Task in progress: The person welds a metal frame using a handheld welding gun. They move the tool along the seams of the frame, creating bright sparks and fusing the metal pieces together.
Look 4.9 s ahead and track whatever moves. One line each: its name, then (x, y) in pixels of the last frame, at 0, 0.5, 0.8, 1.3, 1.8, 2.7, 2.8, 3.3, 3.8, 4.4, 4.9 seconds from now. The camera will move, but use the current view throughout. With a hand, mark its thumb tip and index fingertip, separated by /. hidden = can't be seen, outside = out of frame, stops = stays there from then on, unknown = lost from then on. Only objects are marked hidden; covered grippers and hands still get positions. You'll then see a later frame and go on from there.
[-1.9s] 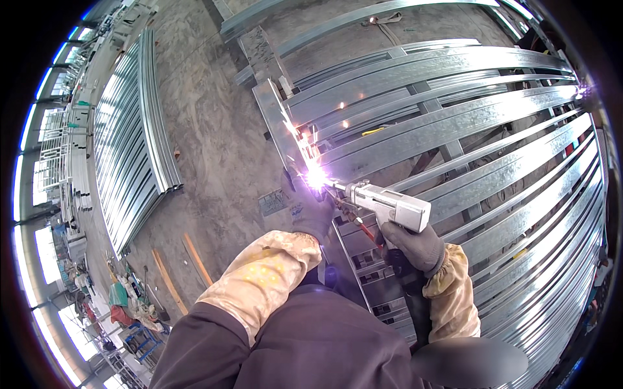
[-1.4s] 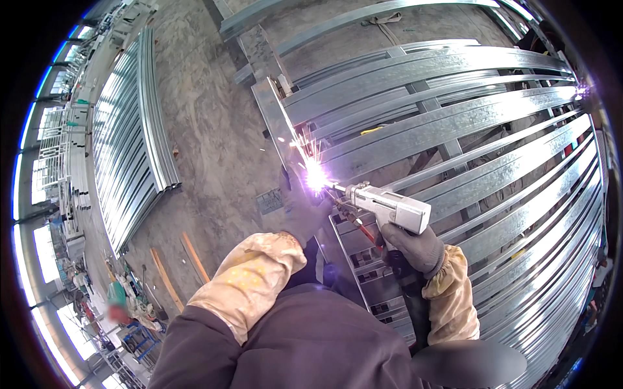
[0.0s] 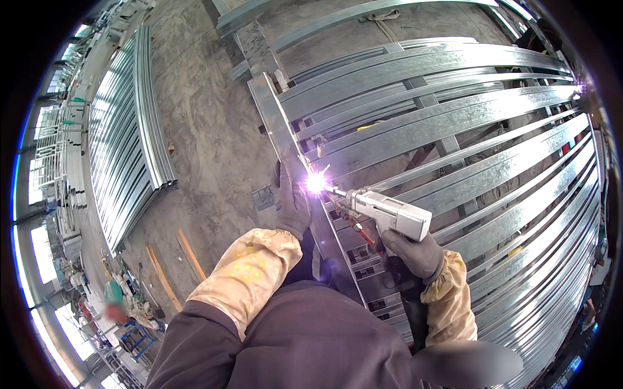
silver handheld welding gun: (392, 214) (393, 218) (395, 220) (399, 201) (381, 185) (378, 185) (378, 185) (380, 185) (381, 187) (383, 191) (381, 195)
right hand: (383, 236)/(378, 225) (384, 240)/(380, 233) (386, 241)/(381, 233) (393, 223)/(383, 211) (373, 206)/(367, 204) (369, 206)/(364, 202) (369, 205)/(364, 201) (369, 207)/(365, 196) (369, 209)/(367, 204) (372, 213)/(368, 200) (371, 216)/(365, 204)

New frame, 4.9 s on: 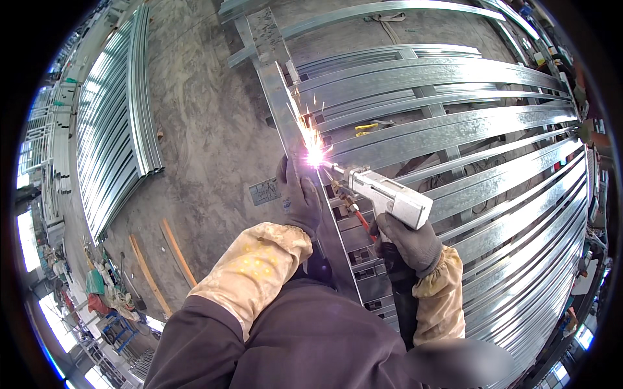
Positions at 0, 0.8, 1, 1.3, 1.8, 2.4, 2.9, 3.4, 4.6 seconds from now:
silver handheld welding gun: (391, 198) (395, 204) (397, 206) (397, 207) (397, 209) (397, 211) (396, 214) (396, 217) (439, 236)
left hand: (303, 182)/(291, 158) (306, 180)/(294, 157) (307, 178)/(295, 153) (308, 176)/(296, 151) (306, 176)/(294, 153) (306, 178)/(294, 150) (305, 178)/(292, 150) (306, 177)/(294, 146) (312, 184)/(296, 155)
right hand: (381, 219)/(373, 206) (385, 222)/(377, 211) (385, 224)/(378, 213) (386, 227)/(380, 215) (387, 228)/(379, 219) (386, 231)/(380, 217) (386, 237)/(380, 223) (386, 240)/(380, 228) (432, 259)/(425, 242)

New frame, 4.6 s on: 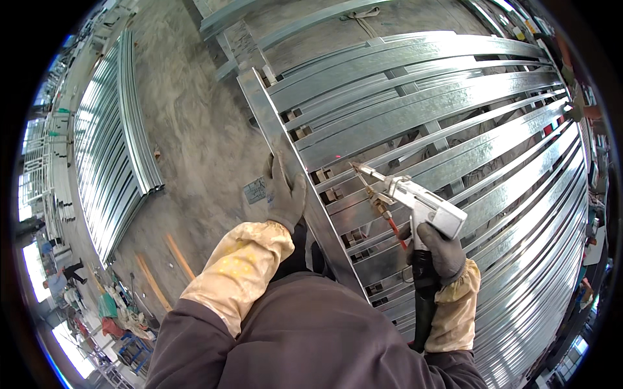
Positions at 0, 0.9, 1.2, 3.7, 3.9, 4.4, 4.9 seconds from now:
silver handheld welding gun: (424, 205) (391, 210) (392, 210) (393, 221) (392, 221) (396, 223) (387, 232)
left hand: (298, 177)/(278, 151) (305, 200)/(284, 171) (304, 201)/(283, 171) (306, 200)/(284, 169) (305, 200)/(283, 170) (306, 197)/(284, 165) (312, 192)/(291, 163)
right hand: (420, 228)/(412, 214) (390, 230)/(379, 224) (388, 228)/(378, 222) (388, 239)/(380, 231) (387, 241)/(379, 232) (388, 243)/(380, 232) (379, 251)/(374, 240)

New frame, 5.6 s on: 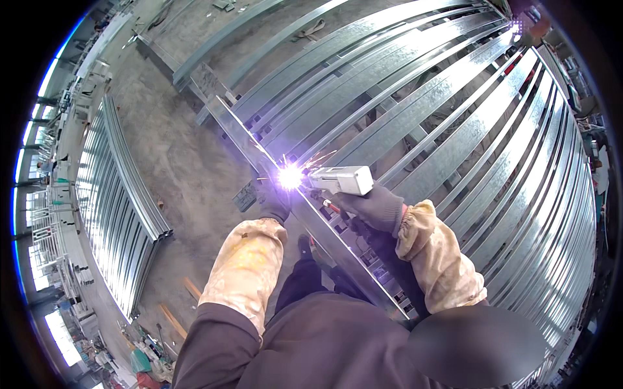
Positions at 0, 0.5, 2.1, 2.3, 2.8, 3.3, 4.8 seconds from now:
silver handheld welding gun: (341, 181) (344, 186) (488, 191) (546, 222) (541, 218) (387, 186) (370, 187)
left hand: (281, 180)/(259, 160) (283, 181)/(262, 160) (284, 179)/(261, 161) (285, 178)/(261, 160) (330, 207)/(286, 191) (323, 208)/(285, 191) (327, 211)/(286, 196)
right hand: (337, 197)/(331, 189) (340, 202)/(334, 189) (486, 212)/(469, 207) (545, 246)/(527, 235) (547, 243)/(529, 231) (390, 198)/(381, 195) (370, 201)/(365, 205)

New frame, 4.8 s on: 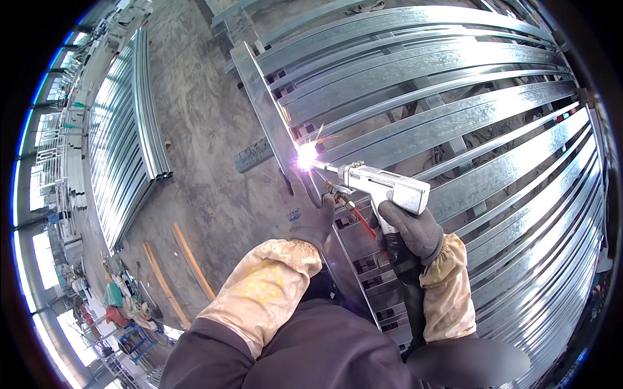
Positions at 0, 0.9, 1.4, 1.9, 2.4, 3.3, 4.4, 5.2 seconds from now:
silver handheld welding gun: (386, 189) (387, 191) (389, 192) (390, 195) (393, 198) (395, 205) (398, 211) (400, 218)
right hand: (382, 205)/(375, 207) (379, 209)/(373, 197) (382, 208)/(377, 222) (384, 214)/(379, 223) (387, 216)/(380, 220) (389, 222)/(381, 221) (391, 231)/(382, 217) (393, 236)/(384, 230)

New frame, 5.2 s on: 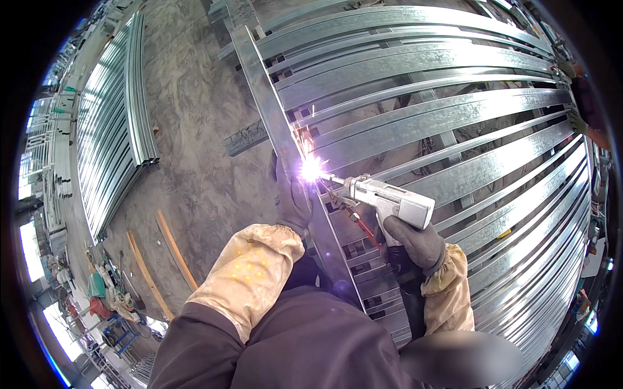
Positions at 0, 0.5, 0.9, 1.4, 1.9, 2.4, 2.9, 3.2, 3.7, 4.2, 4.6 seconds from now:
silver handheld welding gun: (392, 202) (394, 206) (395, 208) (415, 205) (387, 179) (380, 174) (377, 175) (377, 176) (377, 177) (379, 180) (380, 183)
right hand: (386, 220)/(376, 214) (388, 226)/(377, 215) (388, 229)/(379, 214) (407, 228)/(399, 209) (381, 196)/(371, 182) (371, 192)/(363, 189) (366, 195)/(359, 196) (367, 195)/(361, 196) (367, 197)/(361, 199) (368, 200)/(361, 199) (370, 203)/(364, 207)

